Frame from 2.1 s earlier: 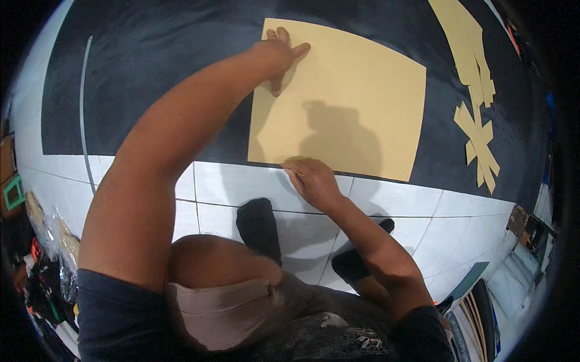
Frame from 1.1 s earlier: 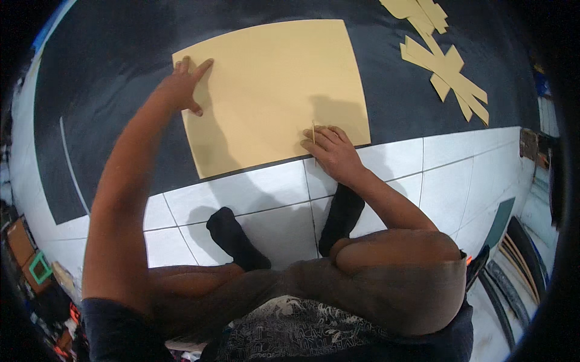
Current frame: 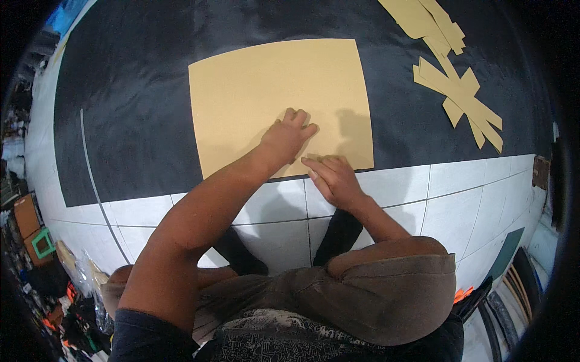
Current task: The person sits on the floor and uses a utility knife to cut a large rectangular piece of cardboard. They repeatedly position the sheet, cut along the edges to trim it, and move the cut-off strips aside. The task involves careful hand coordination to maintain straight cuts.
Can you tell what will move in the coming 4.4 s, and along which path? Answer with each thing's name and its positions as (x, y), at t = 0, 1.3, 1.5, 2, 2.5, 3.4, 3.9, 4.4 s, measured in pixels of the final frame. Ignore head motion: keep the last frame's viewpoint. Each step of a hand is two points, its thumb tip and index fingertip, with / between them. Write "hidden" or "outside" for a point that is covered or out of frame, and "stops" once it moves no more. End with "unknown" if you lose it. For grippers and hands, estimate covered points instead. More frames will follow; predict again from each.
thin gold marking pen: (312, 160) (335, 176) (333, 177) (353, 172) (375, 171) (373, 172) hidden hidden
left hand: (289, 158)/(316, 126) (320, 161)/(324, 125) (318, 159)/(325, 124) (329, 159)/(342, 129) (353, 162)/(342, 129) (361, 165)/(355, 121) (359, 165)/(359, 118) (351, 141)/(355, 108)
right hand: (314, 175)/(308, 165) (336, 181)/(335, 173) (337, 180)/(336, 172) (355, 177)/(357, 170) (373, 173)/(374, 169) (374, 176)/(375, 169) (373, 167)/(371, 156) (370, 136)/(368, 127)

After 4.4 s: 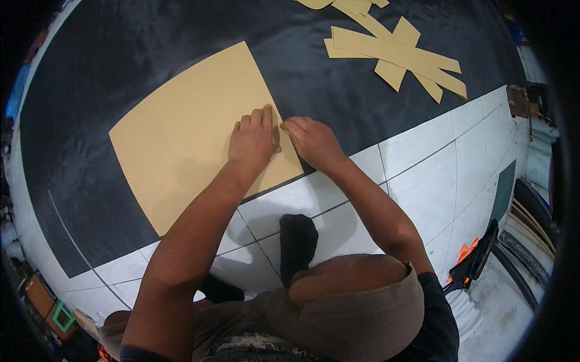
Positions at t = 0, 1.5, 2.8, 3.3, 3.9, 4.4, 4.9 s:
large rectangular tan cardboard sheet: (205, 136) (205, 136) (205, 136) (202, 140) (146, 78) (146, 76) (154, 72)
thin gold marking pen: hidden hidden (251, 61) (308, 72) (310, 84) (304, 83) (315, 66)
left hand: (274, 150)/(267, 114) (264, 123)/(249, 74) (260, 126)/(244, 74) (245, 141)/(239, 100) (134, 84)/(123, 84) (88, 135)/(85, 122) (162, 121)/(146, 112)
right hand: (291, 139)/(286, 130) (277, 100)/(271, 92) (259, 67)/(254, 58) (299, 77)/(294, 70) (303, 84)/(301, 77) (297, 84)/(296, 77) (311, 78)/(309, 70)

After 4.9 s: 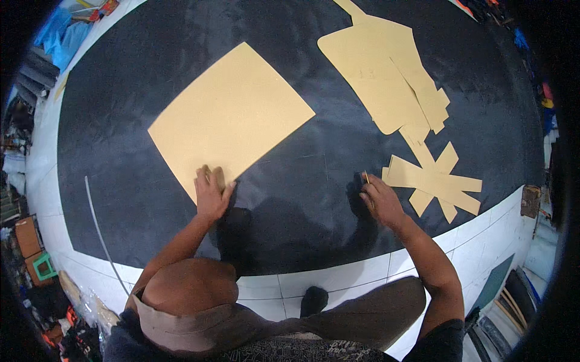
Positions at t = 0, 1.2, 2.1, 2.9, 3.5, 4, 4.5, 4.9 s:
large rectangular tan cardboard sheet: (228, 122) (233, 103) (247, 111) stops
thin gold marking pen: (369, 186) (309, 113) (340, 128) (346, 137) (350, 141) (353, 137) (352, 139) (348, 138)
left hand: (232, 184)/(218, 168) (226, 171)/(215, 155) (224, 164)/(213, 149) (226, 166)/(214, 151) (228, 166)/(215, 153) (231, 167)/(215, 153) (232, 169)/(215, 156) (227, 171)/(209, 158)
right hand: (363, 196)/(364, 188) (301, 117)/(297, 105) (323, 140)/(334, 120) (328, 146)/(340, 128) (337, 144)/(346, 126) (338, 142)/(349, 125) (338, 145)/(348, 127) (331, 145)/(343, 127)

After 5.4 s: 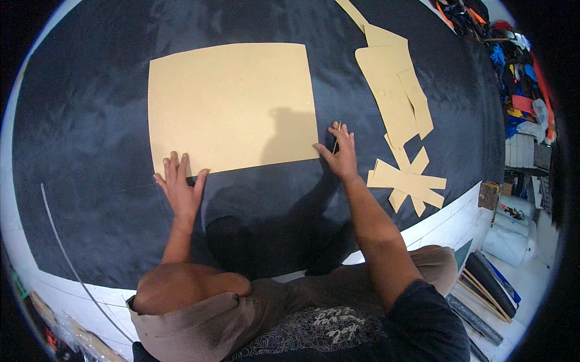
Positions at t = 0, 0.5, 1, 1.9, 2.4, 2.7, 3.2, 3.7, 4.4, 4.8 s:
thin gold marking pen: (336, 139) (339, 137) (247, 79) (250, 87) (196, 34) (166, 52) (170, 52) (178, 52) (235, 46) (253, 43)
left hand: (203, 173)/(184, 155) (207, 172)/(186, 155) (212, 173)/(190, 157) (201, 81)/(171, 68) (203, 82)/(172, 67) (194, 79)/(166, 66) (201, 83)/(171, 67) (198, 84)/(168, 65) (196, 85)/(176, 58) (193, 85)/(174, 58)
right hand: (317, 147)/(330, 128) (320, 146)/(334, 128) (246, 103)/(245, 91) (247, 109)/(246, 94) (187, 36)/(187, 36) (158, 53)/(161, 52) (166, 52)/(168, 51) (176, 53)/(179, 52) (231, 45)/(233, 46) (249, 42)/(252, 43)

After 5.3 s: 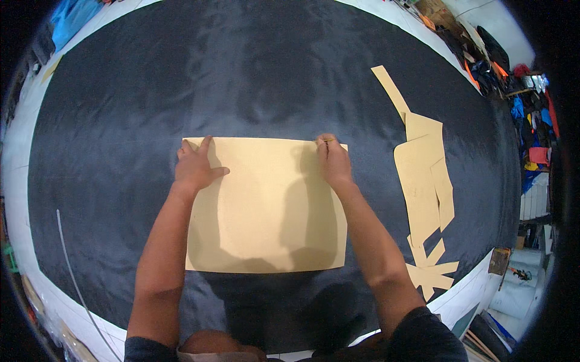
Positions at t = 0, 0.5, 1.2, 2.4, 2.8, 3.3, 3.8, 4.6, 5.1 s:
thin gold marking pen: (325, 141) (358, 144) (308, 138) (357, 145) (353, 149) (352, 166) (358, 171) (328, 209) (334, 209)
left hand: (226, 173)/(207, 136) (225, 174)/(207, 136) (229, 173)/(209, 136) (222, 173)/(205, 135) (222, 173)/(205, 135) (222, 172)/(205, 135) (222, 171)/(204, 134) (277, 164)/(278, 127) (330, 197)/(331, 157)
right hand: (322, 141)/(323, 140) (357, 142)/(354, 143) (306, 138)/(308, 135) (356, 142)/(354, 143) (353, 146)/(354, 144) (352, 164)/(352, 163) (356, 169)/(357, 165) (321, 214)/(323, 205) (326, 216)/(328, 206)

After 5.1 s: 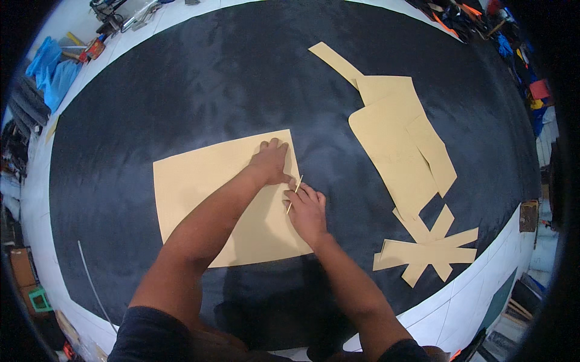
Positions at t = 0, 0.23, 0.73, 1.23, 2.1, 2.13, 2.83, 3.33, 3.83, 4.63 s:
large rectangular tan cardboard sheet: (234, 199) (234, 199) (234, 199) (234, 199) (234, 199) (234, 199) (234, 199) (234, 199) (234, 199) (197, 181)
thin gold marking pen: (295, 195) (303, 180) (304, 130) (296, 148) (305, 203) (305, 197) (317, 238) (311, 227) (319, 229) (333, 231)
left hand: (289, 184)/(284, 145) (287, 186)/(285, 146) (286, 186)/(285, 138) (285, 185)/(284, 138) (283, 184)/(295, 136) (283, 184)/(296, 136) (281, 180)/(295, 134) (280, 180)/(294, 135) (282, 183)/(295, 136) (203, 198)/(194, 167)
right hand: (288, 203)/(287, 192) (307, 182)/(303, 173) (299, 129)/(298, 126) (299, 151)/(298, 147) (312, 210)/(307, 203) (311, 206)/(306, 199) (315, 246)/(314, 240) (313, 232)/(311, 226) (305, 188)/(303, 182) (330, 231)/(331, 226)

